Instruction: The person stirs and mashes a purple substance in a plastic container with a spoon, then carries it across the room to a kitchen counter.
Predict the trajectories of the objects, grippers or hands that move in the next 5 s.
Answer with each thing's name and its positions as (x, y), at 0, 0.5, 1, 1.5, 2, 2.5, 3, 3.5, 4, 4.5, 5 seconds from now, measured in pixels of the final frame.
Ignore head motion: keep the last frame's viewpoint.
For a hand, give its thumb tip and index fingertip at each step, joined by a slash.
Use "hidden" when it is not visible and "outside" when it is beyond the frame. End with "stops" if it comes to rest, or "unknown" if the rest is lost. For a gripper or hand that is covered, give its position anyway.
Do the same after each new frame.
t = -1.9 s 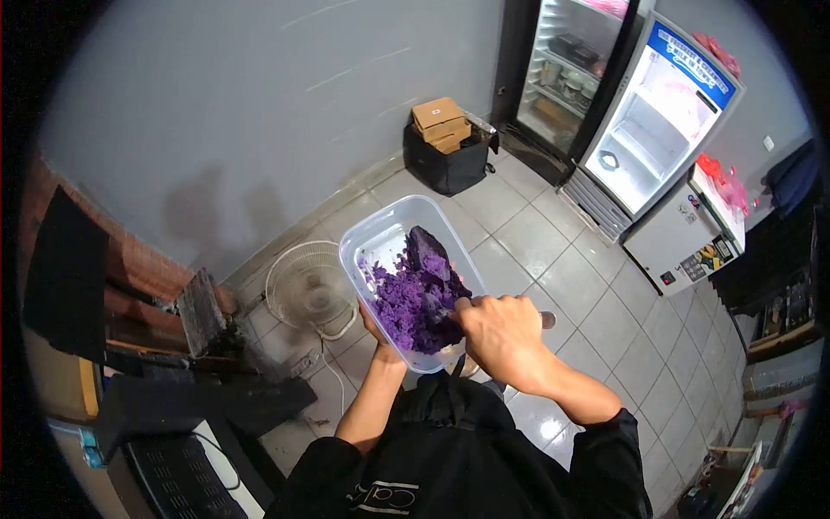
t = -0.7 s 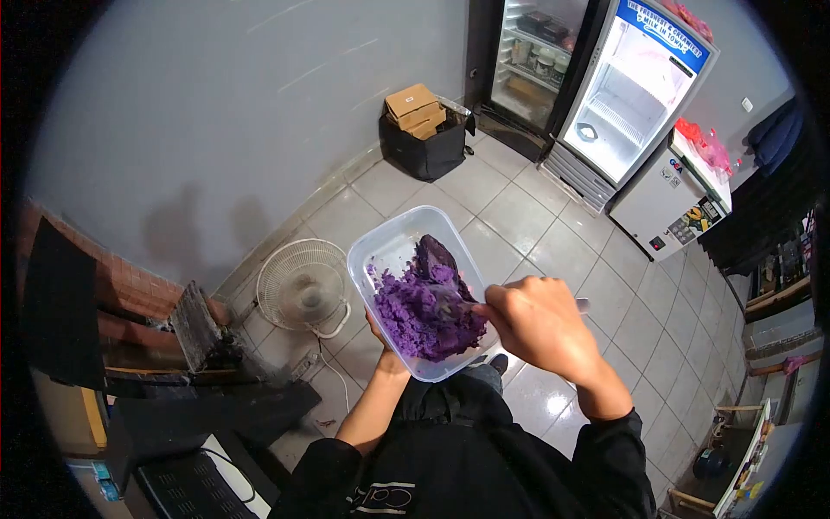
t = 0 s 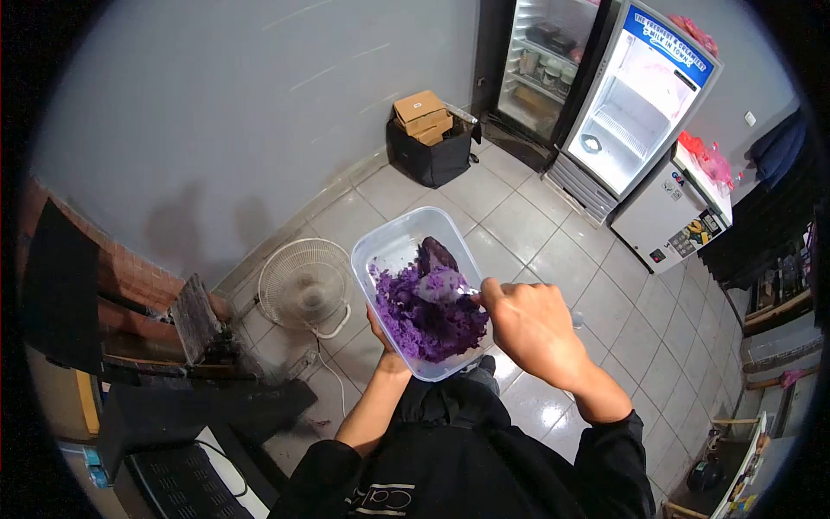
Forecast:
metal spoon: (482, 297) (481, 310) (498, 304) (471, 326) (475, 307) (475, 319) (481, 355) (466, 327) (470, 326) (472, 345) (481, 338)
right hand: (491, 307)/(503, 305) (498, 327)/(499, 320) (508, 325)/(511, 317) (480, 346)/(480, 340) (487, 326)/(486, 318) (492, 338)/(489, 324) (496, 366)/(494, 360) (478, 337)/(478, 332) (476, 345)/(479, 336) (482, 362)/(484, 351) (497, 348)/(495, 343)

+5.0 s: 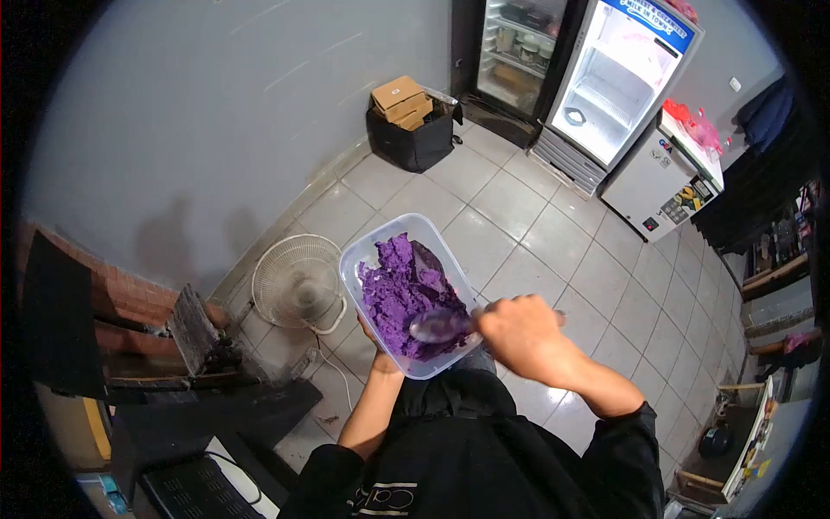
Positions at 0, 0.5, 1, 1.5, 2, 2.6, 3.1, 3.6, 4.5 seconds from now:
clear plastic container of purple mash: (411, 295) (417, 290) (420, 288) (423, 284) (420, 278) (419, 283) (422, 282) (419, 283) (426, 291)
metal spoon: (476, 322) (472, 277) (469, 290) (467, 294) (468, 285) (442, 279) (435, 267) (431, 258) (454, 307)
right hand: (493, 331)/(491, 326) (498, 307)/(489, 281) (489, 313)/(486, 291) (484, 320)/(489, 302) (489, 300)/(479, 290) (467, 309)/(451, 275) (453, 289)/(447, 260) (453, 284)/(447, 256) (485, 326)/(475, 308)

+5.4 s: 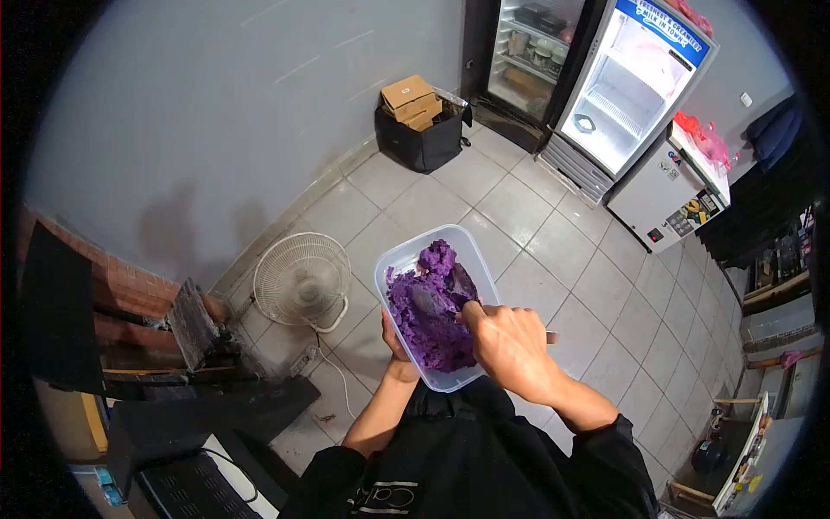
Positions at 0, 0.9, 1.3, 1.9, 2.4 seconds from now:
metal spoon: (467, 317) (464, 320) (457, 323) (447, 338) (445, 349)
left hand: (383, 306)/(420, 279) (398, 309)/(425, 288) (407, 315)/(429, 297) (436, 335)/(440, 323) (442, 346)/(444, 327)
right hand: (480, 331)/(477, 320) (480, 333)/(475, 319) (469, 344)/(466, 325) (447, 349)/(452, 334) (446, 362)/(448, 342)

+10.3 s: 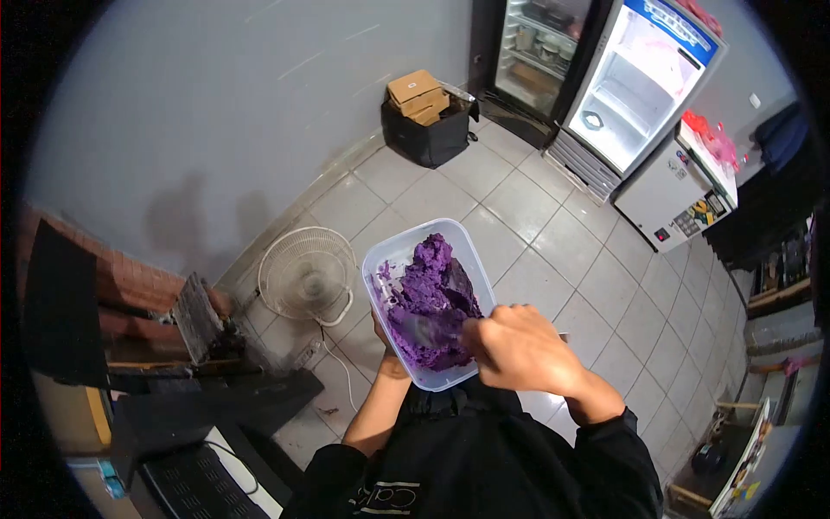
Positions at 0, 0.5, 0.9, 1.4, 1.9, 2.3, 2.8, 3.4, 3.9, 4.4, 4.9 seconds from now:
clear plastic container of purple mash: hidden hidden hidden (473, 409) (464, 470) (484, 469) (496, 466) (489, 453) (505, 470) (497, 447) (487, 448)
metal spoon: (469, 332) (478, 320) (512, 361) (510, 404) (501, 481) (517, 478) (514, 501) (537, 495) (526, 496) (517, 499) (543, 493)
right hand: (479, 355)/(477, 345) (491, 337)/(483, 323) (529, 361)/(525, 358) (542, 413)/(530, 403) (512, 485)/(515, 478) (536, 487)/(531, 478) (520, 510)/(520, 503) (543, 504)/(546, 497) (529, 505)/(533, 498) (515, 509)/(518, 501) (547, 504)/(545, 494)

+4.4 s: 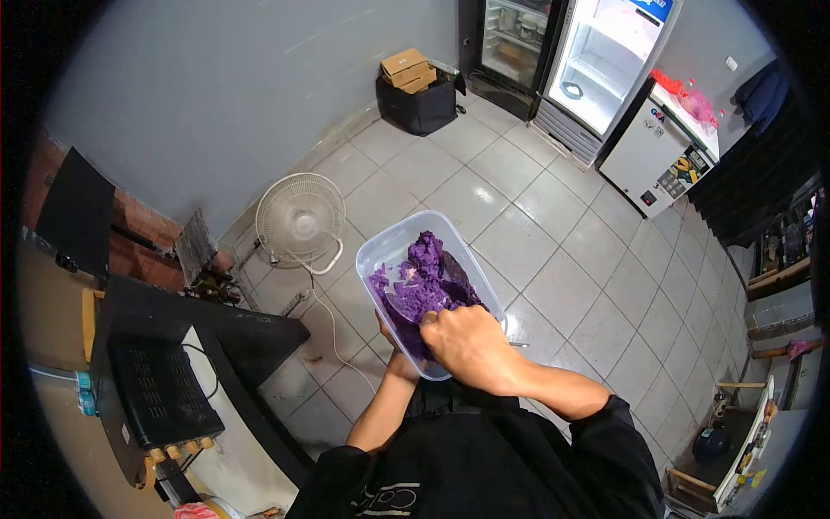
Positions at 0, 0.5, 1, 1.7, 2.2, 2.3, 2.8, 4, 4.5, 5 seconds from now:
clear plastic container of purple mash: (429, 293) (419, 292) (427, 293) (424, 291) (422, 284) (423, 285) (419, 277) (473, 193) (486, 190) (473, 192)
metal spoon: (437, 326) (461, 308) (451, 320) (435, 323) (421, 334) (424, 329) (455, 299) (520, 170) (514, 175) (522, 173)
left hand: (384, 297)/(422, 271) (377, 297)/(414, 270) (361, 296)/(396, 265) (372, 297)/(401, 271) (389, 309)/(421, 287) (384, 304)/(413, 281) (400, 289)/(427, 267) (450, 196)/(472, 182) (451, 195)/(471, 182) (443, 199)/(463, 184)
right hand: (436, 341)/(440, 333) (470, 328)/(464, 311) (458, 335)/(457, 322) (433, 335)/(436, 323) (411, 341)/(416, 333) (412, 335)/(416, 327) (461, 299)/(461, 288) (525, 181)/(521, 173) (513, 183)/(512, 179) (530, 183)/(523, 173)

